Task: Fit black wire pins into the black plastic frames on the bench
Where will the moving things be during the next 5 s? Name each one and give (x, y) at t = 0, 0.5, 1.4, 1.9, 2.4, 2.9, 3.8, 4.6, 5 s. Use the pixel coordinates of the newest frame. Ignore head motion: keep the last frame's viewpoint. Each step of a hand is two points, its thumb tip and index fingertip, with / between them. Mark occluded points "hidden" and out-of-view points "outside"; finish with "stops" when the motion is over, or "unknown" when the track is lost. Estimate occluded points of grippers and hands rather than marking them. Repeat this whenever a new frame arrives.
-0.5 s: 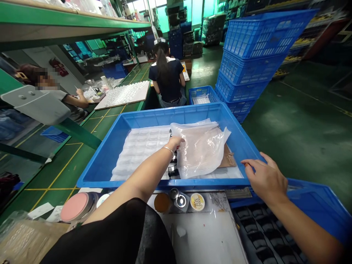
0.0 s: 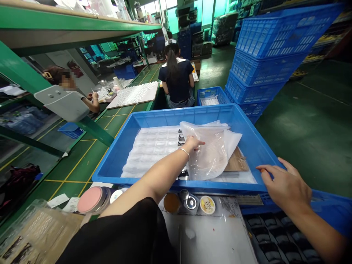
clear plastic sheet with cardboard backing: (208, 152) (209, 151) (138, 143) (149, 149) (152, 142) stops
bunch of black plastic frames: (181, 139) (181, 139) (181, 139) (181, 139) (181, 139) (186, 130) (186, 140) (187, 147) (187, 150)
left hand: (199, 137)/(196, 138) (193, 138)/(191, 140) (130, 129)/(128, 132) (153, 132)/(157, 129) (182, 133)/(180, 131) (184, 131)/(181, 128) (182, 146)/(181, 141) (182, 155)/(181, 149) (186, 155)/(185, 150)

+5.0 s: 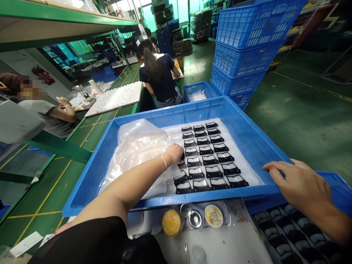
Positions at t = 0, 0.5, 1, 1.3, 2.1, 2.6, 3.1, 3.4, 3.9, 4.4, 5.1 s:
bunch of black plastic frames: (182, 155) (183, 158) (181, 159) (180, 156) (183, 164) (183, 174) (185, 175) (186, 175) (179, 174) (182, 178) (184, 185)
left hand: (182, 158)/(179, 153) (182, 160)/(180, 155) (182, 158)/(180, 152) (180, 157)/(178, 151) (179, 169)/(178, 160) (174, 180)/(176, 167) unknown

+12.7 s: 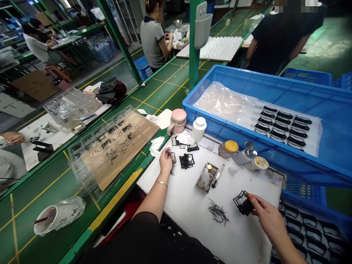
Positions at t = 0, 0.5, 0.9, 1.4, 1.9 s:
small stack of black plastic frames: (244, 203) (223, 205) (187, 196) (182, 181) (185, 174)
left hand: (172, 150)/(170, 148) (174, 153)/(173, 151) (182, 187)/(190, 187) (181, 178)/(181, 175) (180, 167)/(181, 165)
right hand: (248, 195)/(245, 197) (226, 198)/(224, 196) (189, 202)/(187, 195) (197, 213)/(192, 204) (218, 224)/(212, 218)

